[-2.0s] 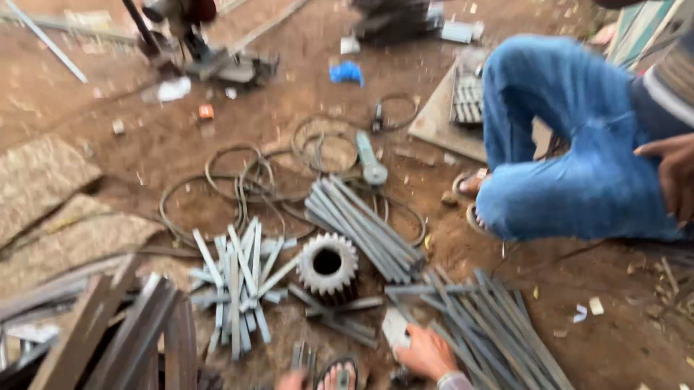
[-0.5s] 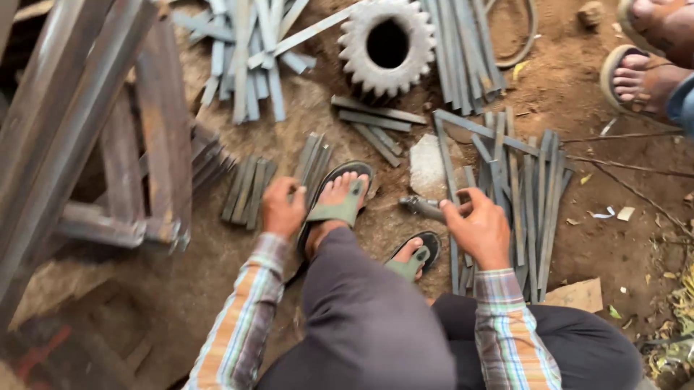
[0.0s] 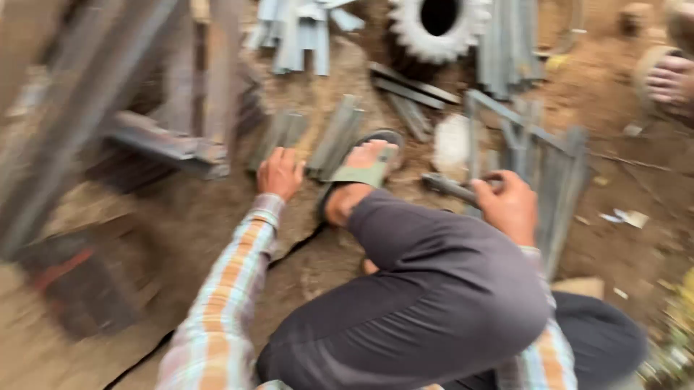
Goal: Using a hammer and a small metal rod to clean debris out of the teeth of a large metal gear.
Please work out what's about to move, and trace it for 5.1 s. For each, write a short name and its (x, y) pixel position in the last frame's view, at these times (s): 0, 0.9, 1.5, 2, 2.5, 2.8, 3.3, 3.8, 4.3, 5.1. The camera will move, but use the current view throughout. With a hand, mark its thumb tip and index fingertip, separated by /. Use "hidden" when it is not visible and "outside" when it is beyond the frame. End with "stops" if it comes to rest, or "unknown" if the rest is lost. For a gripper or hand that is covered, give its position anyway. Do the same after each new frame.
ball-peen hammer with metal handle: (461, 192) (446, 205) (457, 206) (453, 199) (449, 194) (441, 202) (438, 229) (454, 92) (425, 76) (454, 51)
short flat metal strip: hidden (350, 132) (397, 78) (406, 36) (418, 20) (407, 27) (410, 47) (414, 31) (407, 49) (402, 56)
left hand: (299, 163)/(288, 155) (334, 155)/(329, 153) (386, 104)/(383, 98) (401, 53)/(411, 50) (413, 34)/(431, 27) (411, 44)/(429, 37) (402, 83)/(399, 91) (401, 75)/(395, 85) (397, 89)/(390, 100) (389, 103)/(385, 105)
right hand: (475, 183)/(488, 178) (459, 195)/(478, 187) (461, 203)/(474, 200) (461, 199)/(472, 195) (459, 195)/(471, 192) (456, 209)/(469, 203) (427, 230)/(429, 232) (441, 119)/(445, 126) (428, 92)/(437, 104) (447, 74)/(444, 92)

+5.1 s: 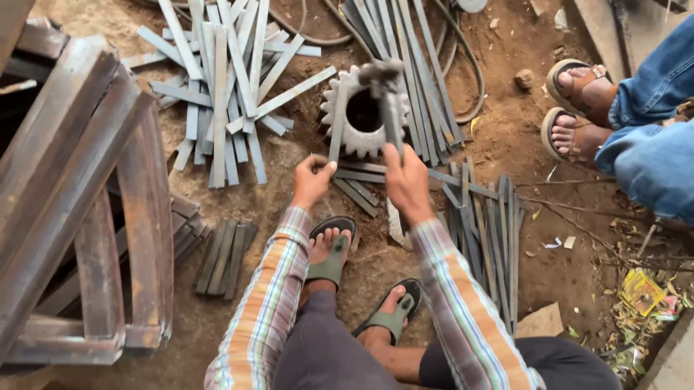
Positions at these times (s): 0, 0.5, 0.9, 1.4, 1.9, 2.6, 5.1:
ball-peen hammer with metal handle: (391, 125) (410, 258) (398, 259) (391, 257) (418, 233) (364, 154) hidden
short flat metal strip: (338, 119) (349, 115) (383, 64) (353, 129) (335, 141) (325, 158) (257, 170)
left hand: (334, 166)/(330, 167) (349, 135)/(361, 127) (375, 124)/(369, 100) (349, 132)/(361, 136) (326, 165)/(330, 175) (319, 177)/(320, 182) (306, 183)/(307, 180)
right hand: (389, 148)/(388, 162) (404, 256)/(405, 267) (390, 258)/(394, 268) (383, 262)/(390, 270) (413, 246)/(405, 253) (367, 172)/(375, 179) unknown

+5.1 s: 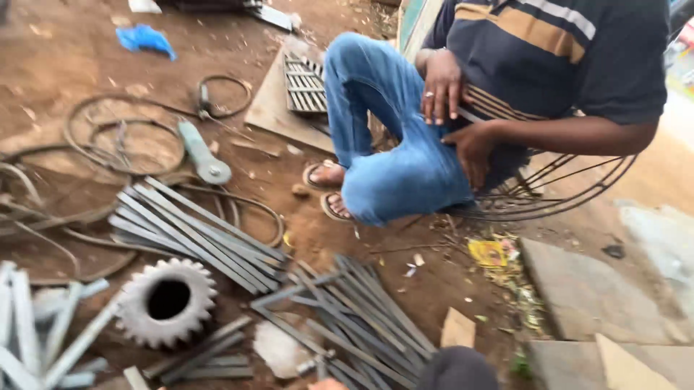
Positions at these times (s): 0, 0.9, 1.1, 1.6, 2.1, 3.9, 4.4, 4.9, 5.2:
ball-peen hammer with metal handle: hidden (352, 350) (349, 347) (336, 339) (340, 346) (316, 371) (314, 369) (311, 367) (314, 355)
short flat metal strip: (136, 379) (242, 345) (240, 346) (126, 346) (176, 349) (123, 366) (221, 343) (312, 321) (311, 297)
left hand: (195, 350)/(199, 346) (229, 381)/(220, 357) (233, 375)/(224, 358) (124, 389)/(142, 373) (165, 363)/(183, 361) (158, 382)/(163, 377) (322, 343)/(293, 368) (310, 331)/(265, 377) (309, 316)/(295, 324)

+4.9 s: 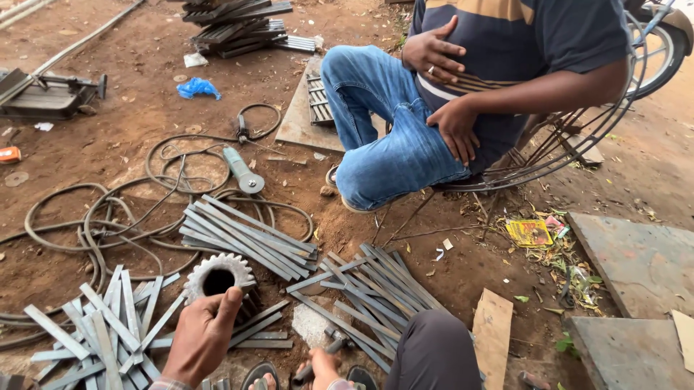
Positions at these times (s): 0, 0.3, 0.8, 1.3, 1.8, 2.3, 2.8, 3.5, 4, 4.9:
ball-peen hammer with metal handle: (319, 360) (310, 344) (316, 290) (265, 275) (241, 266) (232, 277) (239, 273) (232, 275) stops
short flat metal strip: (243, 286) (243, 268) (197, 269) (207, 283) (216, 280) (215, 279) (218, 275) (216, 284) (214, 280) (218, 285)
left hand: (233, 290)/(207, 331) (234, 280)/(236, 293) (202, 274)/(198, 268) (212, 281)/(209, 274) stops
right hand: (311, 352)/(325, 350) (309, 338)/(313, 342) (310, 311)/(314, 315) (263, 300)/(268, 301) (239, 292)/(251, 287) (239, 294)/(249, 290) stops

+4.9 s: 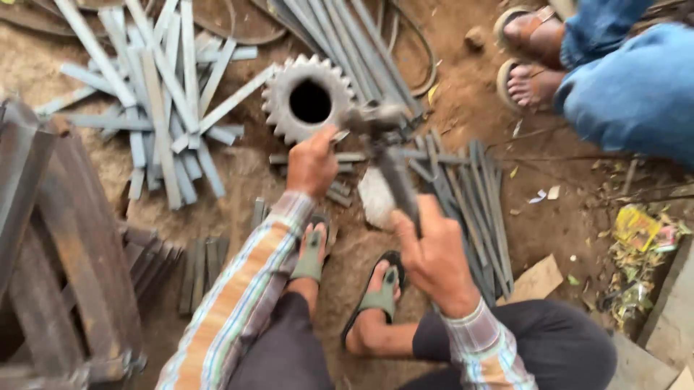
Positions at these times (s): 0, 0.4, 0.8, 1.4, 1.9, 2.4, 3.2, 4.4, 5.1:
ball-peen hammer with metal handle: (397, 173) (409, 200) (404, 232) (394, 238) (394, 236) (375, 188) (381, 151) (419, 233) (415, 236)
short flat metal strip: (338, 138) (334, 127) (331, 107) (315, 103) (310, 101) (293, 120) (289, 157) (264, 245) hidden
left hand: (331, 135)/(339, 123) (336, 137)/(334, 130) (331, 131)/(327, 121) (315, 113)/(327, 114) (305, 112)/(323, 109) (290, 152)/(301, 164) (280, 192)/(287, 195) (258, 266)/(248, 261) (301, 214)/(302, 194)
right hand: (396, 207)/(407, 201) (407, 220)/(414, 226) (397, 241)/(407, 247) (388, 241)/(398, 251) (386, 239)/(397, 249) (370, 214)/(377, 210) (376, 172)/(380, 185) (411, 236)/(417, 251) (405, 237)/(412, 252)

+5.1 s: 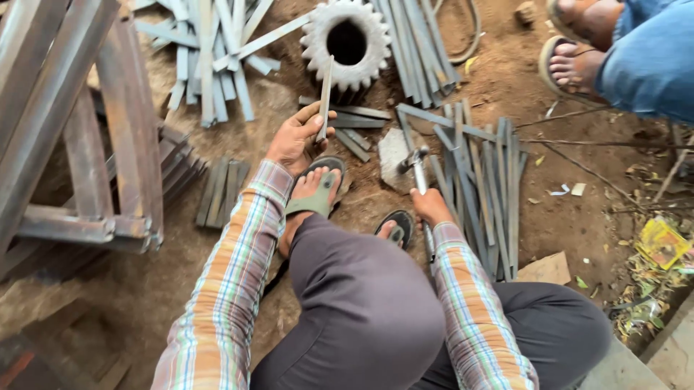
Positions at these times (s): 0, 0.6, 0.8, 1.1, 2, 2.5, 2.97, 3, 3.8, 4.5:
ball-peen hammer with metal handle: (422, 190) (413, 190) (406, 195) (421, 192) (425, 214) (432, 206) (430, 205) (429, 204) (412, 146) (361, 67)
short flat metal strip: (325, 97) (346, 92) (338, 124) (333, 112) (333, 87) (339, 80) (342, 51) (343, 49) (337, 63) (336, 66)
left hand: (319, 118)/(325, 104) (338, 140)/(341, 118) (320, 96)/(340, 104) (327, 110)/(339, 115) (328, 119)/(329, 113) (333, 106)/(335, 99) (338, 67)/(349, 63) (339, 65)/(350, 61) (332, 93)/(336, 110) (330, 98)/(333, 115)
right hand: (413, 188)/(415, 205) (404, 198)/(408, 208) (399, 202)/(405, 209) (410, 201)/(409, 217) (415, 207)/(420, 219) (422, 203)/(425, 222) (419, 207)/(423, 223) (420, 204)/(423, 221) (405, 157)/(403, 166) (363, 76)/(374, 79)

